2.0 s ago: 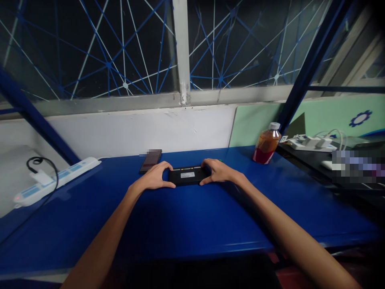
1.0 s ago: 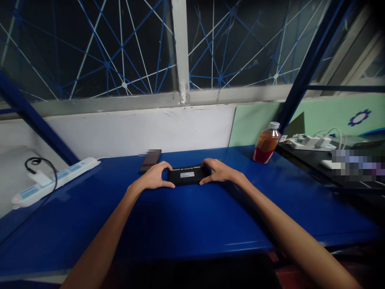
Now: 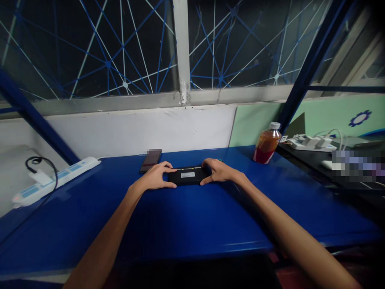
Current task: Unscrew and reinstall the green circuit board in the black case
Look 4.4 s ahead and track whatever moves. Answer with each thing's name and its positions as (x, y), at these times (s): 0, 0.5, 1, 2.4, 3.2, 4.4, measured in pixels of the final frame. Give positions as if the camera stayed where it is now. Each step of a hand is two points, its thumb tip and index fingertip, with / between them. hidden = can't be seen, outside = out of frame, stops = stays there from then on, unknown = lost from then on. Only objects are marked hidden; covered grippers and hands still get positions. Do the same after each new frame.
green and black screwdriver: hidden hidden hidden (220, 162) hidden (218, 148)
left hand: (176, 186)/(179, 171) (176, 185)/(179, 170) (177, 185)/(179, 170) (179, 190)/(182, 166) (176, 190)/(182, 169) (190, 192)/(194, 172)
right hand: (201, 185)/(204, 169) (202, 184)/(203, 168) (201, 183)/(203, 168) (201, 185)/(198, 166) (201, 182)/(198, 162) (216, 145)/(218, 144)

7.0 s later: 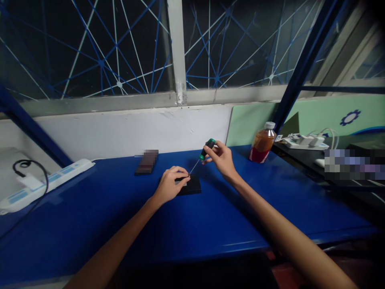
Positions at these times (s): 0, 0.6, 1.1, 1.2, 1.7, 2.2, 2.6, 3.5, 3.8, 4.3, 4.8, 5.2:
black case with white label: (182, 185) (182, 184) (182, 185) (182, 185) (182, 185) (181, 184) (180, 175) stops
green and black screwdriver: (204, 154) (207, 153) (206, 154) (206, 154) (206, 154) (212, 149) (216, 146) (214, 148) stops
left hand: (189, 177)/(191, 178) (197, 193)/(195, 167) (192, 179)/(190, 177) (191, 179)/(190, 178) (192, 179)/(192, 175) (198, 193)/(196, 170) (192, 183)/(189, 163) stops
right hand: (206, 147)/(207, 147) (209, 145)/(210, 144) (209, 145)/(209, 146) (208, 146)/(209, 146) (207, 147)/(209, 146) (215, 140)/(217, 141) (222, 136)/(226, 139) (217, 140)/(222, 140) stops

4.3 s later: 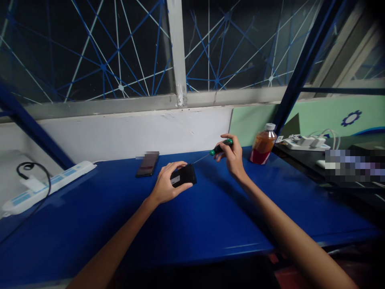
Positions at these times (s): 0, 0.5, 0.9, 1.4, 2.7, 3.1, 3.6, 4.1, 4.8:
right hand: (221, 143)/(222, 138) (222, 142)/(222, 138) (221, 142)/(222, 139) (221, 142)/(222, 140) (218, 144)/(221, 140) (222, 142)/(221, 138) (220, 144)/(221, 139) (214, 146)/(218, 145) (213, 147)/(218, 144)

